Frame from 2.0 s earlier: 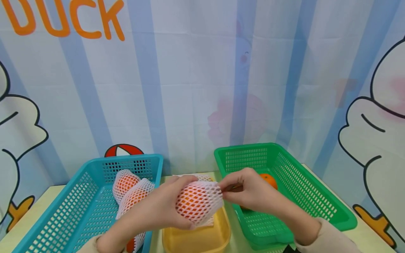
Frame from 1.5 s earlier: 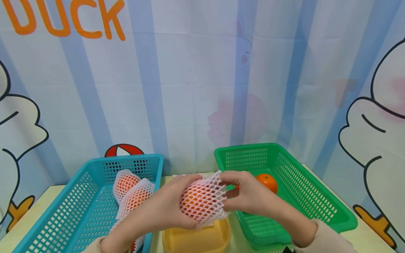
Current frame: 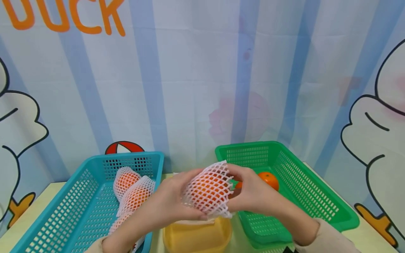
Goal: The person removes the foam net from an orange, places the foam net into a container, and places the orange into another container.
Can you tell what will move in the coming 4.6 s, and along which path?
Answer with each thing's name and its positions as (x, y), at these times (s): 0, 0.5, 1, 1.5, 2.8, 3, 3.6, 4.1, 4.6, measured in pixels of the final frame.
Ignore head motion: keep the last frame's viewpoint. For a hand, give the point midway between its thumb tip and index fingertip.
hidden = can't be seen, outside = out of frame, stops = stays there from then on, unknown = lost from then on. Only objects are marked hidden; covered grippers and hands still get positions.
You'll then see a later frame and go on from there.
red-orange fruit: (206, 192) (213, 192) (219, 188) (225, 182) (251, 174) (254, 179) (266, 198) (262, 217) (260, 218)
white foam net: (209, 191) (207, 192) (207, 190) (208, 189) (198, 203) (193, 222) (191, 222) (190, 223) (191, 237)
left hand: (209, 188) (200, 189) (199, 189) (199, 189) (189, 198) (189, 203) (185, 203) (181, 200) (173, 197)
right hand: (216, 184) (222, 181) (222, 180) (227, 170) (249, 164) (251, 168) (255, 189) (252, 208) (249, 211)

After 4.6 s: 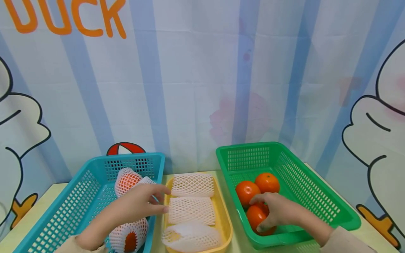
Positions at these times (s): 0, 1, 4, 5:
left hand: (173, 197) (145, 199) (135, 229) unknown
right hand: (249, 211) (251, 203) (313, 183) (314, 183)

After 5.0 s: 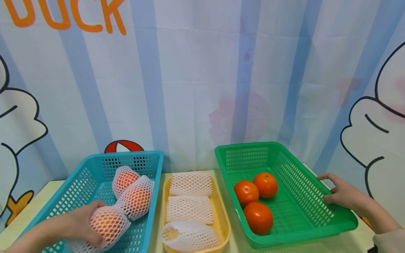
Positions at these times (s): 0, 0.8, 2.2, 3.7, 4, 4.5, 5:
orange: hidden (97, 217) (103, 201) (121, 194) (124, 193) (131, 191) (136, 190)
white foam net: hidden (96, 219) (104, 203) (123, 194) (127, 194) (133, 191) (139, 189)
right hand: (311, 183) (312, 183) (312, 183) (311, 183) (310, 179) (306, 174) (300, 171)

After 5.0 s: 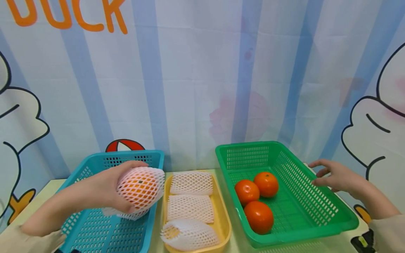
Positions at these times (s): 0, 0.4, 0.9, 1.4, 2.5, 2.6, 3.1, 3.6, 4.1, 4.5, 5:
orange: (137, 188) (142, 187) (147, 187) (153, 186) (166, 186) (167, 186) (171, 186) (177, 186) (183, 185) (186, 185) (190, 185)
white foam net: (140, 188) (144, 187) (150, 187) (155, 186) (169, 186) (170, 186) (174, 186) (180, 186) (185, 185) (188, 185) (192, 185)
left hand: (146, 181) (150, 181) (155, 179) (160, 179) (172, 180) (173, 180) (177, 180) (183, 179) (187, 178) (190, 179) (194, 179)
right hand: (301, 170) (296, 169) (287, 166) (280, 165) (259, 165) (258, 165) (251, 165) (245, 165) (238, 166) (230, 167) (223, 167)

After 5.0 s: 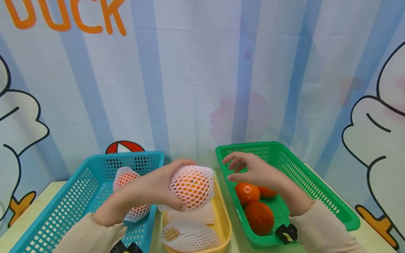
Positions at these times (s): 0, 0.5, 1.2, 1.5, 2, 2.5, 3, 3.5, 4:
orange: (189, 186) (192, 186) (194, 181) (195, 178) (197, 175) (200, 173) (205, 173) (215, 172) (232, 167)
white foam net: (192, 186) (194, 186) (195, 181) (195, 178) (197, 175) (196, 173) (194, 174) (189, 178) (192, 188)
left hand: (194, 181) (196, 179) (196, 175) (196, 174) (198, 170) (197, 167) (193, 171) (187, 172) (189, 181)
right hand: (223, 168) (215, 172) (210, 172) (208, 171) (205, 168) (204, 166) (206, 167) (213, 165) (228, 160)

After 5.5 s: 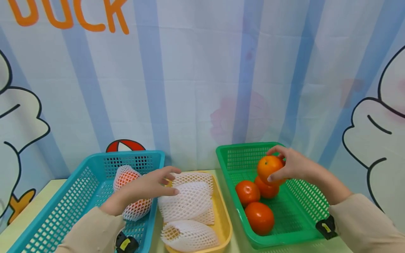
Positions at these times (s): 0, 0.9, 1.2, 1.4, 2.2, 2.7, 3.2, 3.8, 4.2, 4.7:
orange: (271, 170) (276, 193) (275, 198) (274, 199) stops
orange in white foam net: (138, 207) (138, 207) (138, 207) (138, 207) (140, 195) (141, 195) (142, 194) (142, 194) (142, 194) (137, 193)
left hand: (182, 177) (151, 170) (146, 173) (142, 177) (144, 189) (146, 189) (148, 189) (147, 189) (145, 189) (140, 187)
right hand: (261, 165) (263, 186) (261, 190) (259, 191) (263, 185) (284, 173) (305, 177) (312, 184) stops

